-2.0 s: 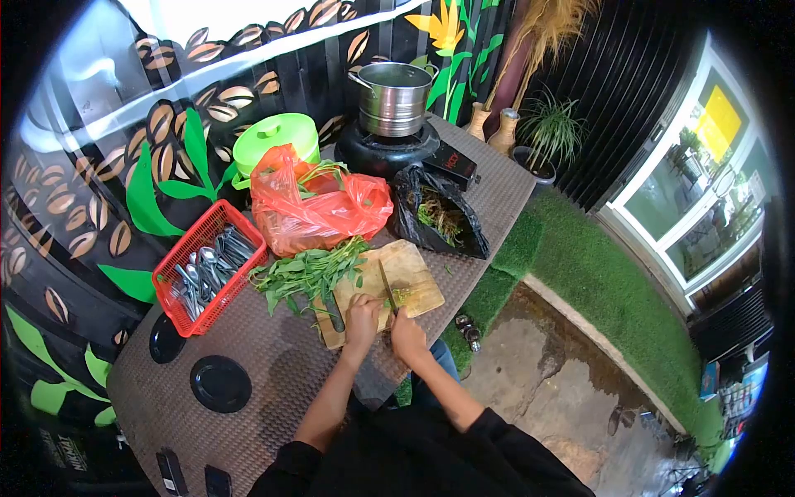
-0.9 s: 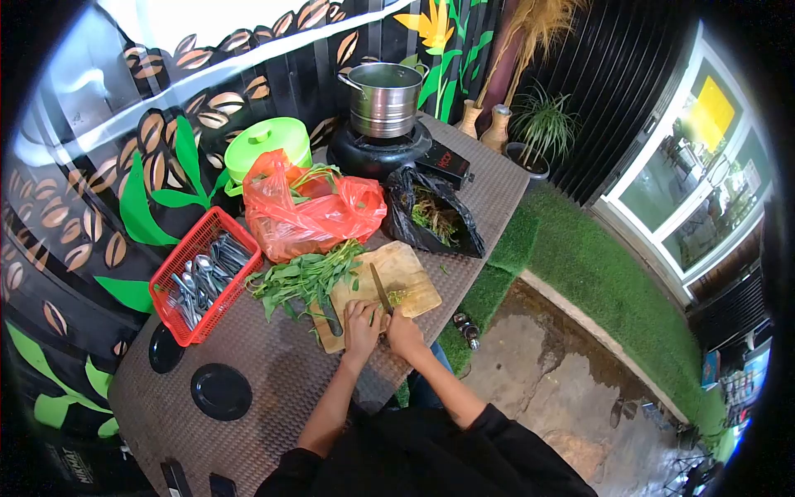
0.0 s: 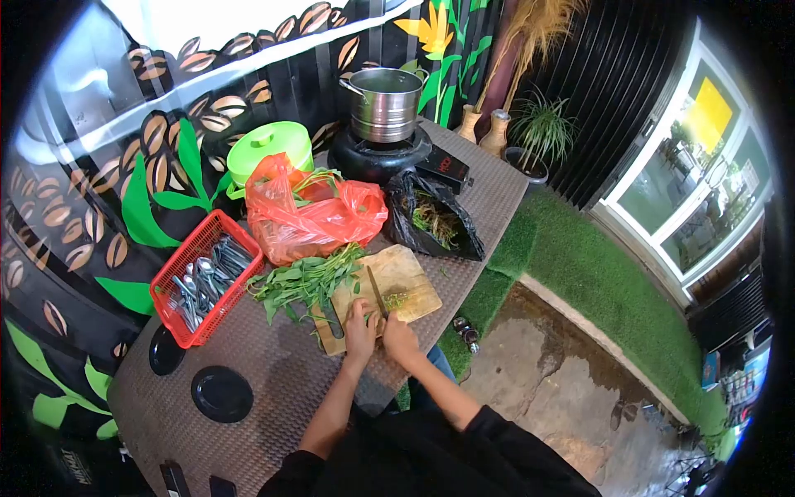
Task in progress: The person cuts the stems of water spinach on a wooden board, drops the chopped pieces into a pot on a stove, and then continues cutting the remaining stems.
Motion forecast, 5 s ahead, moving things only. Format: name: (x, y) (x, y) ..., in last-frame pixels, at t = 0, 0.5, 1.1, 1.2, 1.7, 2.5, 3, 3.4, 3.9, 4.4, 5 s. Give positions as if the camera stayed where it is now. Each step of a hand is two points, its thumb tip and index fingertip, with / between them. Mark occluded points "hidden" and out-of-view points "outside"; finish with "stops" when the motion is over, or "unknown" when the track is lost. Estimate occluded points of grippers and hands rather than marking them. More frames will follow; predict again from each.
left hand: (374, 311)/(367, 301) (383, 306)/(380, 303) (386, 306)/(384, 301) (384, 306)/(383, 302) (383, 306)/(379, 292) (380, 306)/(376, 302) (378, 311)/(377, 300) (376, 310)/(374, 294) (376, 309)/(372, 307) (379, 310)/(376, 307) (375, 308)/(369, 293)
right hand: (382, 319)/(393, 317) (399, 315)/(409, 314) (398, 319)/(404, 314) (392, 325)/(403, 325) (391, 313)/(401, 312) (387, 322)/(399, 323) (384, 317)/(396, 317) (384, 315)/(394, 315) (383, 327)/(394, 329) (386, 326)/(396, 326) (385, 318)/(396, 319)

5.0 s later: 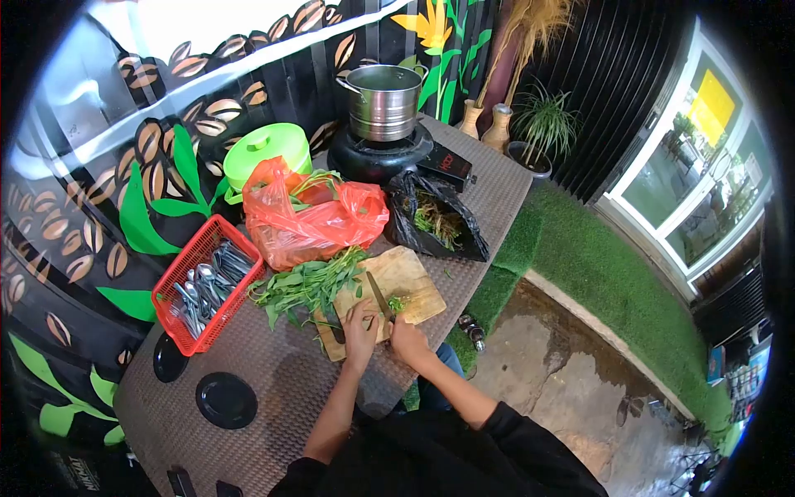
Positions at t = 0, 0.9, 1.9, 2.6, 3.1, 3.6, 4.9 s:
kitchen knife: (381, 302) (381, 306) (390, 311) (394, 316) (393, 319) (392, 315) (388, 310)
small bunch of water spinach stems: (370, 316) (373, 316) (357, 291) hidden hidden hidden hidden
water spinach sprig: hidden hidden (351, 271) (350, 274) (350, 281) (361, 309) (379, 309)
left hand: (377, 313)/(371, 298) (377, 313)/(374, 310) (367, 291)/(365, 288) (348, 290)/(358, 290) (357, 297)/(358, 296) (368, 310)/(368, 306) (380, 311)/(379, 304)
right hand: (388, 323)/(400, 323) (388, 328)/(401, 326) (403, 332)/(409, 332) (405, 336)/(412, 338) (405, 339)/(411, 342) (403, 335)/(413, 335) (393, 332)/(405, 332)

